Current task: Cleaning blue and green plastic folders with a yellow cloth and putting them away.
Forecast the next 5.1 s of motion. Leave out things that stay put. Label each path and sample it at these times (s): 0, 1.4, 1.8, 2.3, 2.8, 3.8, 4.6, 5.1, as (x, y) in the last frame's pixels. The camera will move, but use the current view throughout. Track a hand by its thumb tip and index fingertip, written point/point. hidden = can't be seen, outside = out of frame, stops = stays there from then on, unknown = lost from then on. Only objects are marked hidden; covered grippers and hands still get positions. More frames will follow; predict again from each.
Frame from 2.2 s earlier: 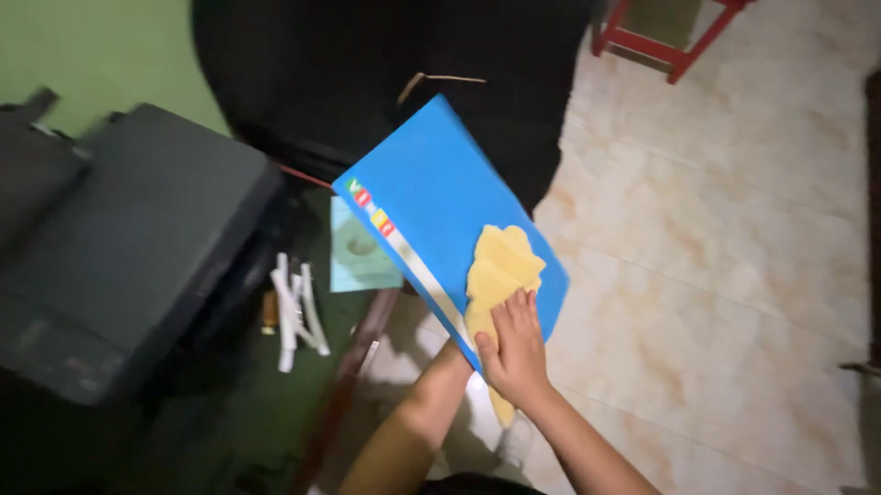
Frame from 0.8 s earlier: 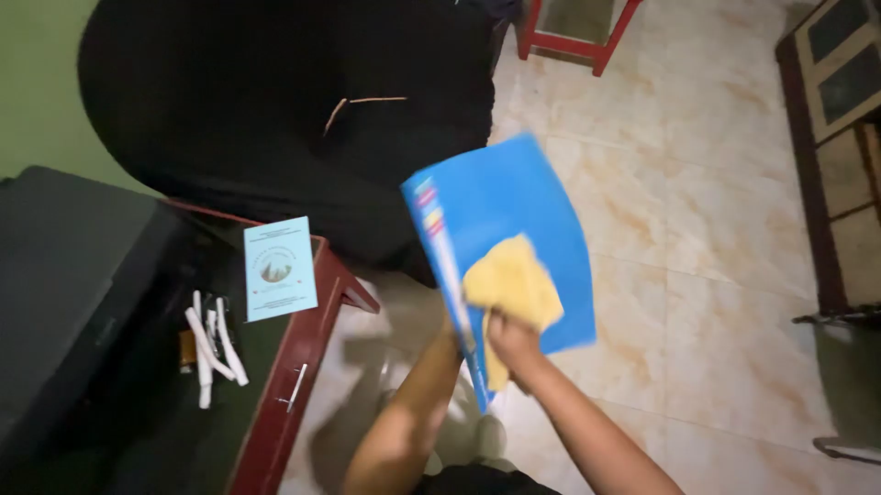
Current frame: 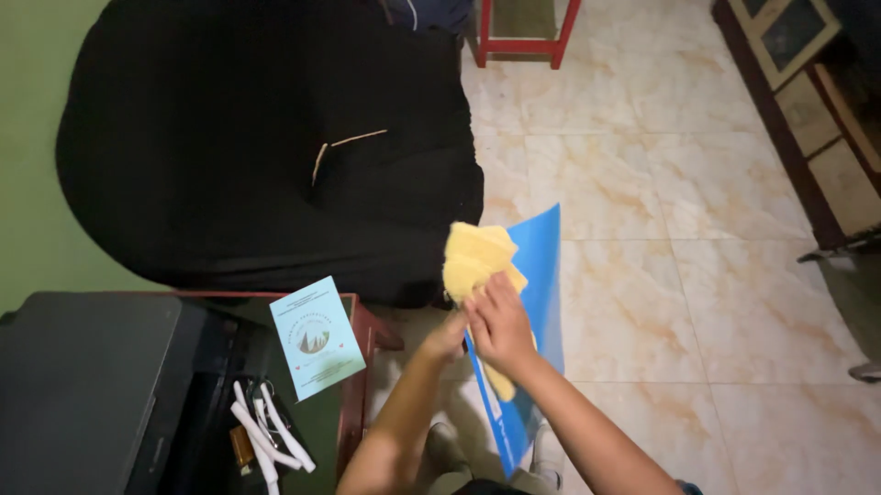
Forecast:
blue plastic folder: (530, 323) (493, 331) (501, 330) (508, 288) (469, 240) (631, 249) (362, 333) outside
yellow cloth: (480, 272) (565, 299) (577, 300) (599, 333) (504, 317) (559, 277) (398, 316) (247, 378)
left hand: (469, 299)/(494, 285) (461, 287)/(481, 284) (460, 267)/(472, 255) (447, 225)/(454, 217) (489, 274)/(471, 252) (502, 249)/(531, 236) (322, 371)/(336, 337) outside
right hand: (472, 305)/(470, 283) (595, 266)/(561, 256) (584, 282)/(562, 245) (574, 305)/(563, 273) (491, 310)/(484, 282) (559, 267)/(548, 238) (390, 348)/(378, 317) (202, 383)/(206, 346)

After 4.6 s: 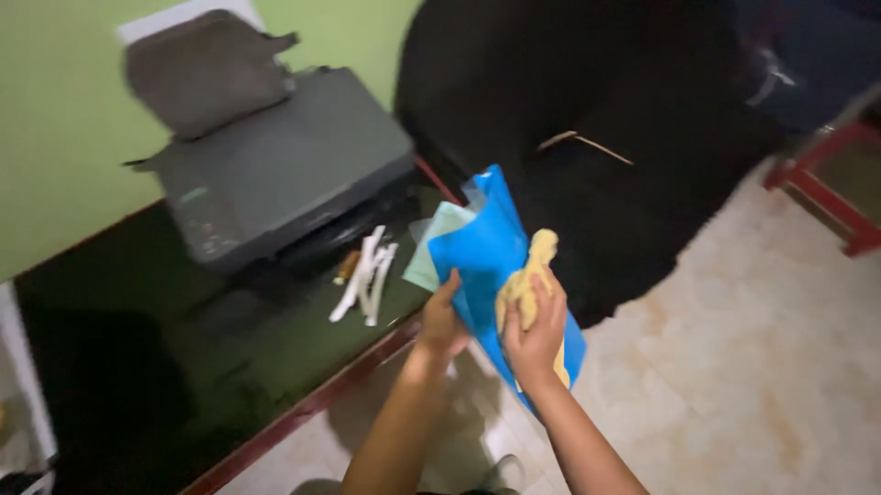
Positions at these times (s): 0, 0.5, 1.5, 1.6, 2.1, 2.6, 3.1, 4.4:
blue plastic folder: (498, 275) (240, 243) (269, 232) (287, 236) (573, 210) outside outside outside
yellow cloth: (530, 292) (396, 226) (282, 314) (282, 314) (282, 314) hidden hidden hidden
left hand: (452, 269)/(479, 260) (162, 251)/(199, 230) (203, 213)/(236, 197) (218, 209)/(251, 195) (566, 204)/(576, 211) outside outside outside
right hand: (513, 304)/(531, 275) (382, 201)/(403, 182) (294, 267)/(288, 263) (320, 265)/(306, 267) (610, 278)/(584, 257) outside outside outside

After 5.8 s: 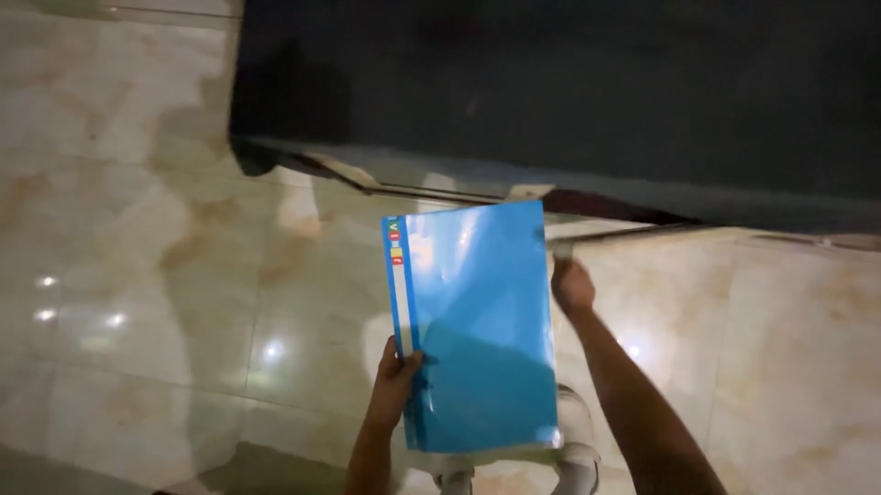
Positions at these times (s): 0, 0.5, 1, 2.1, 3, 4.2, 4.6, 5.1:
blue plastic folder: (475, 327) (557, 322) (597, 293) (664, 283) (639, 269) (498, 157) hidden hidden
wood-framed glass cabinet door: (619, 237) (738, 327) (763, 342) stops
wood-framed glass cabinet door: (447, 186) (447, 186) (447, 186) (446, 196) (432, 190) (328, 281) (335, 284) (331, 294)
left hand: (420, 354)/(418, 343) (504, 326)/(500, 304) (547, 295)/(544, 272) (534, 204)/(523, 203) (549, 189)/(461, 198) (350, 364)/(332, 361) (358, 360)/(341, 356) (358, 358)/(355, 348)
right hand: (557, 261)/(561, 261) (640, 369)/(634, 352) (591, 408)/(572, 386) (662, 324)/(680, 309) (639, 334)/(648, 318) (522, 146)/(508, 136) (480, 103)/(473, 99) (455, 120)/(465, 110)

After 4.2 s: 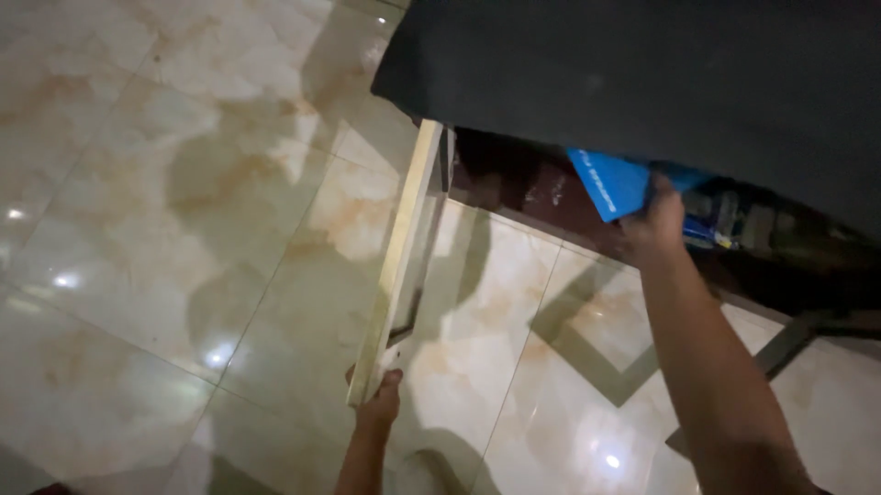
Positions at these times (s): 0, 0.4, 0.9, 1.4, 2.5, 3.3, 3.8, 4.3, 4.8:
wood-framed glass cabinet door: (778, 385) (778, 385) (778, 385) (778, 385) outside outside outside outside (856, 282)
wood-framed glass cabinet door: (406, 261) (404, 265) (415, 261) (554, 250) outside stops
left hand: (394, 369)/(371, 361) (397, 369)/(378, 359) (416, 362)/(407, 351) (572, 356)/(531, 320) (479, 107)/(480, 112) (558, 123)/(559, 140) (611, 140)/(591, 145) (708, 197)/(696, 195) (748, 160)/(719, 159)
right hand: (665, 171)/(644, 159) (633, 114)/(615, 113) (602, 124)/(602, 122) (711, 322)/(742, 288) (809, 366)/outside (794, 309)/(867, 290) (773, 272)/(866, 272) (781, 260)/(787, 268) (753, 277)/(776, 282)

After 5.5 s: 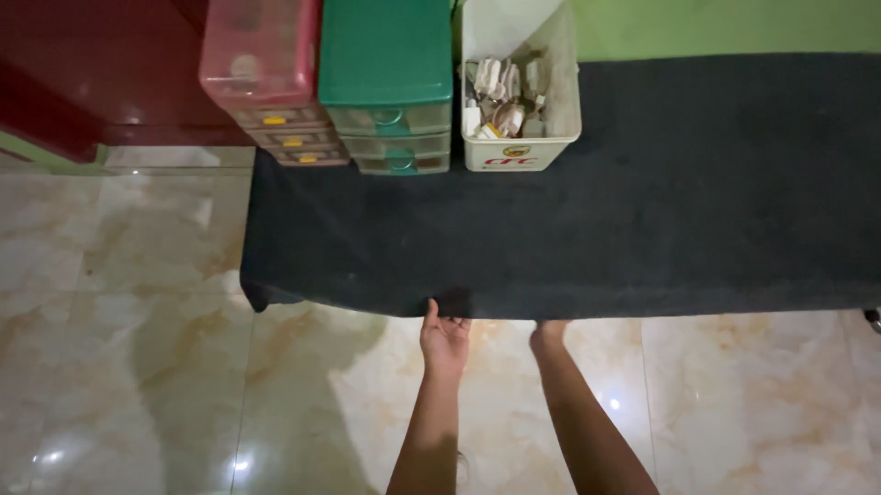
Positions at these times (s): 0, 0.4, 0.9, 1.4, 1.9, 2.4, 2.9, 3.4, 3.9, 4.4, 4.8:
left hand: (428, 300)/(443, 291) (412, 320)/(418, 316) (447, 278)/(456, 273) (451, 294)/(452, 288) (429, 307)/(433, 307) (367, 283)/(380, 283) (510, 372)/(489, 291) unknown
right hand: (562, 290)/(561, 277) (584, 303)/(547, 292) (574, 284)/(540, 271) (499, 305)/(498, 299) (526, 295)/(515, 295) (589, 289)/(557, 281) (858, 392)/(762, 329) unknown

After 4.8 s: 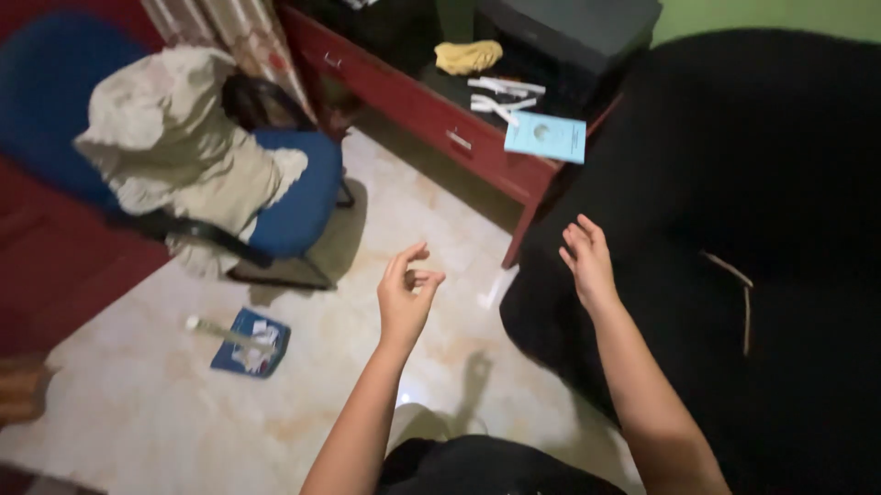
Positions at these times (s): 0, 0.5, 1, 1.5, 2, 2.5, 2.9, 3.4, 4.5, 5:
light blue booklet: (545, 136) (545, 136) (540, 136) (540, 135) (588, 98) outside outside outside outside outside
bunch of white strips: (504, 96) (504, 96) (504, 96) (504, 96) (504, 96) (504, 96) (504, 96) (504, 96) (509, 101) (540, 52)
left hand: (438, 277)/(424, 246) (466, 96)/(466, 88) (516, 95)/(518, 93) (538, 89)/(542, 89) (550, 75)/(555, 78) outside outside outside (487, 93)/(497, 84) (530, 52)/(529, 57)
right hand: (576, 234)/(578, 219) (573, 162)/(589, 169) (578, 161)/(586, 173) (568, 151)/(581, 162) (614, 78)/(616, 86) (592, 4)/(602, 8) outside outside (515, 116)/(523, 112) (534, 71)/(536, 75)

